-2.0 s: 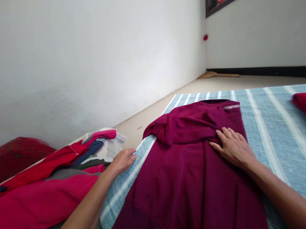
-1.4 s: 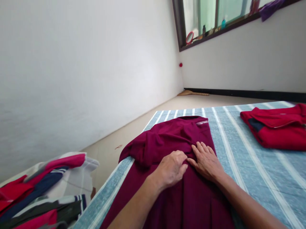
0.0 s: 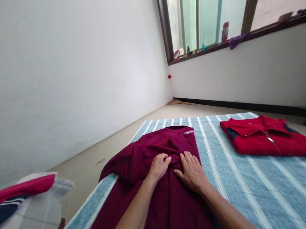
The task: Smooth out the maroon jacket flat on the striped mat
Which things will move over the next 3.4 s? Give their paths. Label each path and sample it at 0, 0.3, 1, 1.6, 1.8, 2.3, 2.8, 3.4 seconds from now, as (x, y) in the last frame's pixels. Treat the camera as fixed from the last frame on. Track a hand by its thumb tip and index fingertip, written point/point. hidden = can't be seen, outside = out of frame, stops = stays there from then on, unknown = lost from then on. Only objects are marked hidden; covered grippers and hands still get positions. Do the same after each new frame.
left hand: (170, 157)/(171, 159) (178, 157)/(180, 154) (178, 158)/(181, 158) stops
right hand: (176, 170)/(181, 154) (179, 170)/(181, 155) (183, 170)/(181, 156) stops

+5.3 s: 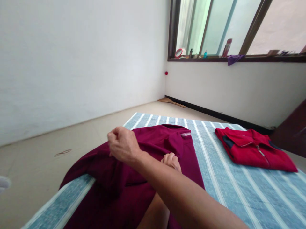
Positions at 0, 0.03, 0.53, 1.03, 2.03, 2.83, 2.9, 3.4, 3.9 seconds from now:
maroon jacket: (146, 153) (148, 152) (145, 173) (143, 176) (146, 172) (148, 182) (147, 182) (146, 188) (155, 188)
left hand: (175, 163)/(179, 163) (175, 163)/(178, 164) (177, 163)/(179, 164) (175, 161)/(178, 158) (176, 162)/(178, 161) (177, 164)/(179, 161) (177, 163)/(178, 160) (178, 166)/(179, 160) (130, 147)/(131, 142)
right hand: (109, 136)/(109, 143) (102, 139)/(102, 147) outside (153, 151)/(149, 152) (176, 148)/(173, 142) (174, 148)/(174, 143) (174, 148)/(174, 143) (174, 148)/(174, 144) (173, 150)/(173, 146)

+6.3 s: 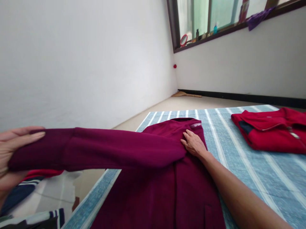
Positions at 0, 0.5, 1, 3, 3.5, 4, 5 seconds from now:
right hand: (182, 140)/(183, 135) (182, 140)/(183, 135) (182, 140)/(182, 135) (181, 140)/(182, 135) (182, 140)/(181, 134) (185, 133)/(181, 135) (180, 135)/(184, 140)

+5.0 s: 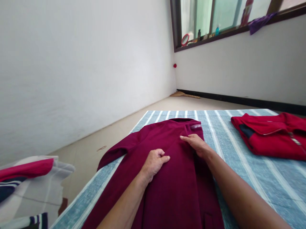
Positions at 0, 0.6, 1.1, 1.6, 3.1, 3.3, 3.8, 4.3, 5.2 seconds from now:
maroon jacket: (162, 172) (162, 172) (162, 172) (162, 172) (157, 176) (156, 176) (161, 174) (161, 168) (155, 160)
left hand: (170, 157)/(165, 160) (172, 159)/(168, 156) (174, 160)/(175, 156) unknown
right hand: (179, 137)/(183, 142) (181, 138)/(180, 138) (183, 137)/(185, 136) (184, 137)/(185, 135) (190, 139)/(188, 137) (191, 139)/(187, 137) (187, 136)/(187, 135) (184, 136)/(186, 133) (183, 134)/(184, 126)

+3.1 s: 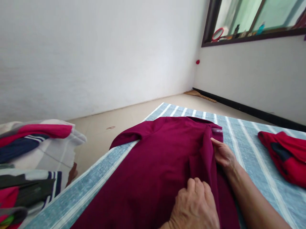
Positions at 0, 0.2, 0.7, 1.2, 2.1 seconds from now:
maroon jacket: (167, 169) (167, 169) (173, 168) (174, 162) (168, 152)
left hand: (202, 200)/(205, 191) (205, 199)/(204, 182) (187, 156)/(191, 145) (196, 147)/(192, 144) (207, 164)/(204, 149)
right hand: (208, 141)/(206, 139) (208, 141)/(206, 138) (206, 137)/(206, 136) (202, 137)/(206, 133) (203, 134)/(204, 126)

